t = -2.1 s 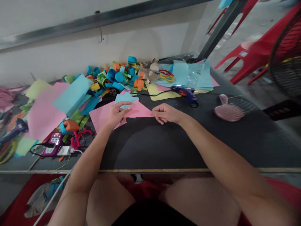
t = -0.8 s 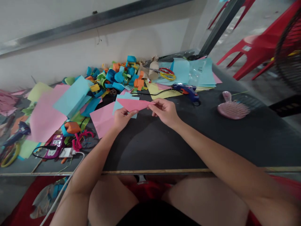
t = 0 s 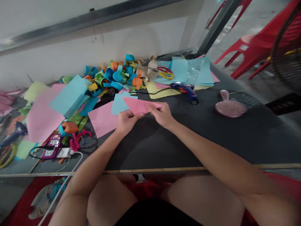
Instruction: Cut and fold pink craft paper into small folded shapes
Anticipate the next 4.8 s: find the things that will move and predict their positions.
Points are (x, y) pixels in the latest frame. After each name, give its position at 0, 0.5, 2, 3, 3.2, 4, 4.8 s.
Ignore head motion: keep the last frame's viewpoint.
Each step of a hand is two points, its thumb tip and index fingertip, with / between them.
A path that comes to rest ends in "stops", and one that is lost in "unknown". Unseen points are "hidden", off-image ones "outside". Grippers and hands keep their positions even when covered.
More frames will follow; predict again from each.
pink square craft paper: (137, 106) (138, 105) (139, 111) (142, 111) (143, 110) (143, 109) (141, 107)
left hand: (145, 114)/(141, 115) (145, 113)/(141, 110) (138, 110)/(135, 118) (130, 103)/(130, 109) (130, 103)/(129, 111) (119, 98)/(123, 98) (137, 109)/(133, 116)
right hand: (146, 105)/(149, 114) (153, 102)/(156, 116) (154, 106)/(159, 122) (139, 119)/(141, 122) (139, 120)/(141, 122) (139, 120)/(140, 121) (138, 117)/(139, 123)

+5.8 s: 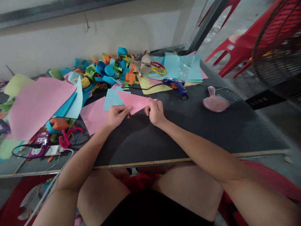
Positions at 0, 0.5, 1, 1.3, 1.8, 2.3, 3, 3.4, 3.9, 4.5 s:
pink square craft paper: (135, 102) (130, 99) (126, 97) (132, 103) (134, 102) (136, 105) (132, 103) stops
left hand: (131, 106)/(128, 117) (128, 104)/(126, 115) (122, 102)/(123, 98) (124, 108)/(130, 106) (131, 111)/(130, 100) (130, 114)/(128, 101) (123, 106)/(123, 108) (118, 99)/(120, 107) (121, 98)/(122, 104) (122, 98)/(122, 104)
right hand: (149, 95)/(149, 115) (161, 89)/(158, 108) (139, 97)/(142, 110) (136, 100)/(136, 105) (137, 100)/(137, 103) (135, 101)/(141, 106) (135, 106)/(139, 108) (133, 112)/(135, 110) stops

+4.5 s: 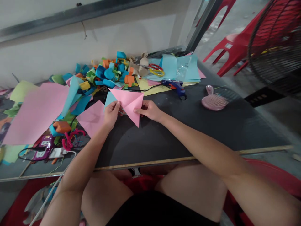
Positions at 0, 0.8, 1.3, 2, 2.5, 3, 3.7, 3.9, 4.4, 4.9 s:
pink square craft paper: (130, 104) (130, 103) (134, 105) (132, 102) (130, 96) (132, 97) (132, 105) (133, 106) (136, 118) (134, 118)
left hand: (122, 100)/(122, 106) (122, 102)/(116, 97) (126, 108)/(127, 101) (117, 102)/(119, 104) (113, 102)/(115, 103) (123, 104)/(118, 100) (122, 104)/(122, 106) (124, 106)/(124, 107) (122, 113)/(126, 113) (122, 104)/(129, 103)
right hand: (133, 113)/(135, 110) (134, 108)/(139, 113) (134, 110)/(147, 112) (137, 106)/(138, 98) (144, 95)/(142, 92) (145, 93)/(143, 90) (138, 104)/(137, 104) (140, 104)/(137, 104) (151, 113)/(151, 114) (131, 121)/(132, 118)

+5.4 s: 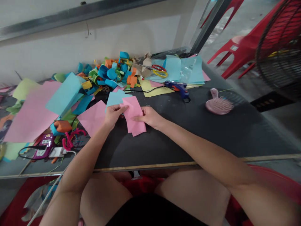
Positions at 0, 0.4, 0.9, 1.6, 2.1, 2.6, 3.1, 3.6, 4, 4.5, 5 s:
pink square craft paper: (134, 116) (135, 118) (135, 120) (136, 123) (135, 123) (136, 123) (134, 123) (131, 120) (132, 120) (127, 115) (125, 112)
left hand: (130, 106)/(127, 111) (132, 109)/(130, 112) (131, 107)/(128, 113) (134, 109)/(132, 111) (132, 107)/(124, 117) (131, 107)/(124, 117) (130, 107)/(123, 116) (126, 106)/(123, 113) (125, 105)/(122, 113) (118, 101)/(118, 109) (115, 99)/(117, 104)
right hand: (131, 121)/(131, 115) (133, 109)/(134, 114) (132, 114)/(133, 114) (133, 113)/(134, 111) (132, 112)/(134, 112) (132, 113)/(134, 111) (137, 105)/(139, 112) (133, 113)/(136, 114) (132, 117)/(134, 118) (131, 122)/(136, 123) (131, 125)/(140, 127)

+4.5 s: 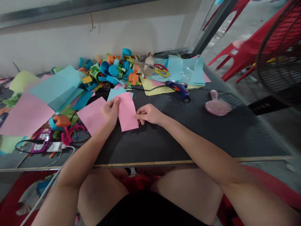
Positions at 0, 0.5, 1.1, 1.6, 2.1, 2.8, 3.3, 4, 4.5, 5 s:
pink square craft paper: (127, 112) (125, 109) (125, 102) (131, 97) (134, 99) (139, 103) (138, 102) (139, 104) (140, 105) (141, 107)
left hand: (119, 97)/(118, 106) (116, 95)/(118, 101) (121, 97)/(121, 102) (132, 104)/(126, 111) (137, 108)/(129, 114) (138, 113)/(130, 118) (138, 113)/(129, 118) (140, 115)/(129, 120) (141, 116)/(128, 122) (141, 117)/(130, 123)
right hand: (131, 119)/(136, 120) (131, 122)/(139, 125) (132, 119)/(137, 123) (131, 117)/(137, 123) (134, 114)/(143, 127) (139, 110)/(148, 122) (142, 109)/(149, 121) (146, 106)/(150, 116) (149, 102)/(154, 113) (153, 100)/(157, 112)

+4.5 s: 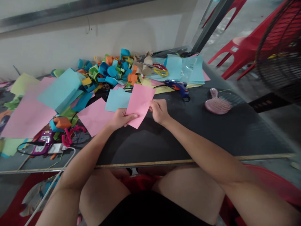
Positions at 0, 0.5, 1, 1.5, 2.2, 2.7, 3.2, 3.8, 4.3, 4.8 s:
pink square craft paper: (140, 105) (140, 107) (141, 108) (141, 109) (133, 101) (134, 110) (135, 113) (132, 106) stops
left hand: (140, 116)/(128, 122) (141, 117)/(130, 123) (141, 118)/(130, 124) (141, 119)/(130, 125) (133, 105)/(133, 115) (130, 107)/(131, 105) (130, 107)/(130, 107) (132, 105)/(129, 104) (135, 107)/(131, 111) (135, 110)/(132, 110)
right hand: (149, 102)/(154, 113) (152, 100)/(157, 111) (154, 100)/(158, 110) (156, 98)/(159, 110) (137, 104)/(139, 109) (140, 105)/(136, 105) (140, 105)/(137, 105) (133, 112)/(137, 112) (134, 108)/(135, 109) (134, 110)/(134, 109)

